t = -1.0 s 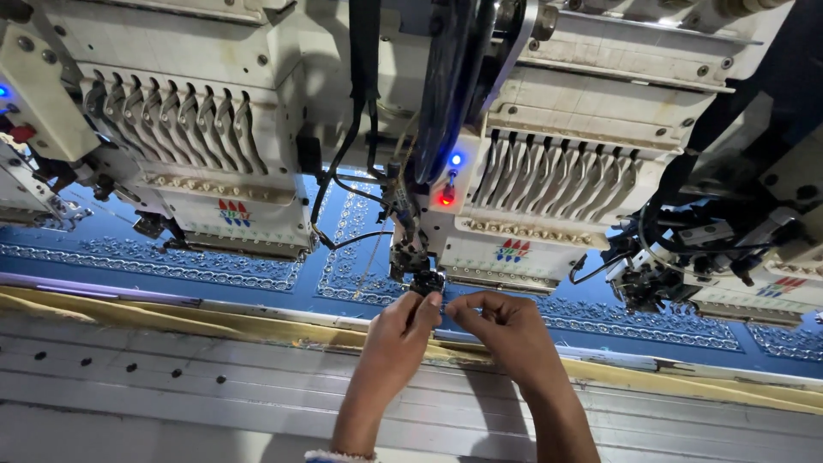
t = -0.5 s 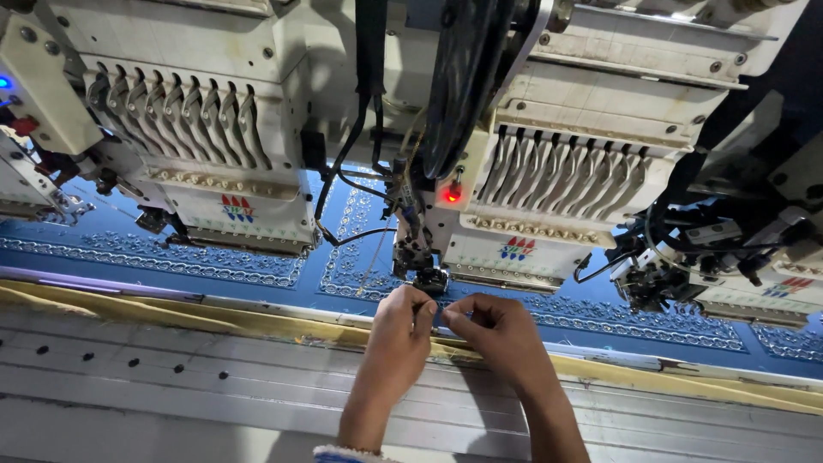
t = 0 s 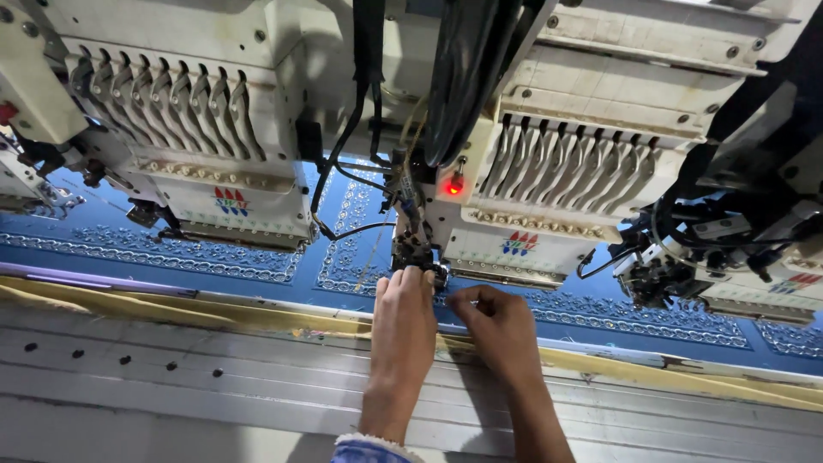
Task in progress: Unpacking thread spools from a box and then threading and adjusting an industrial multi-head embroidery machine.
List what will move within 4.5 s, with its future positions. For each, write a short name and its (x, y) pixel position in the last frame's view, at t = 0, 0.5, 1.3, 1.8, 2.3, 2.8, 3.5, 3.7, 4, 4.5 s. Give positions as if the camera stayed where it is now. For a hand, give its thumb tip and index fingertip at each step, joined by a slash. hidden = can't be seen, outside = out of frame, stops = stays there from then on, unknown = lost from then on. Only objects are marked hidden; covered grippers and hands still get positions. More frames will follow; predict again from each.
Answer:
thin embroidery thread: (444, 297) (453, 282) stops
left hand: (430, 277)/(424, 288) (427, 293)/(432, 269) (431, 295)/(433, 268) (434, 287)/(436, 273) stops
right hand: (456, 301)/(458, 304) (461, 283)/(467, 289) (460, 282)/(468, 287) (459, 286)/(466, 286) (461, 287)/(465, 287) (459, 285)/(465, 287) (460, 286)/(466, 286) (460, 282)/(467, 286) stops

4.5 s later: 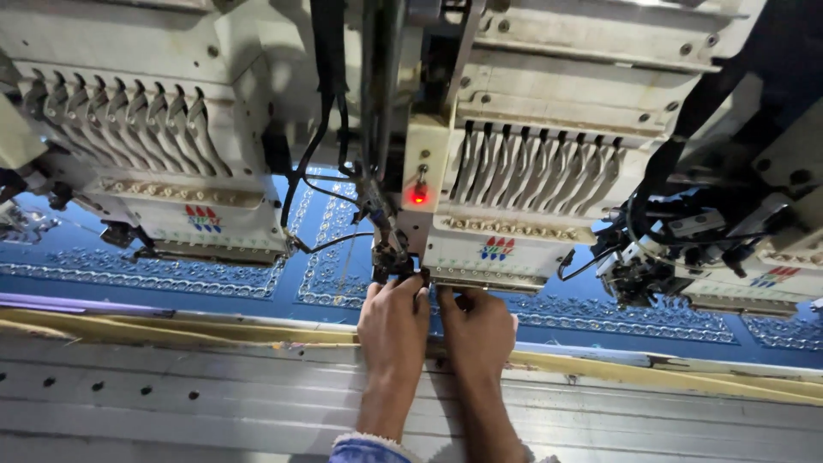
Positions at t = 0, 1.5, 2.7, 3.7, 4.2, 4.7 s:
thin embroidery thread: (436, 284) hidden (400, 290) (415, 310) (423, 315) hidden
left hand: (422, 293)/(418, 282) (352, 294)/(350, 296) (390, 311)/(395, 305) (409, 347)/(414, 346) (422, 364)/(427, 361) outside/(404, 443)
right hand: (443, 285)/(454, 297) (445, 313)/(439, 291) (448, 309)/(444, 288) (476, 267)/(452, 257) (448, 283)/(437, 281) outside

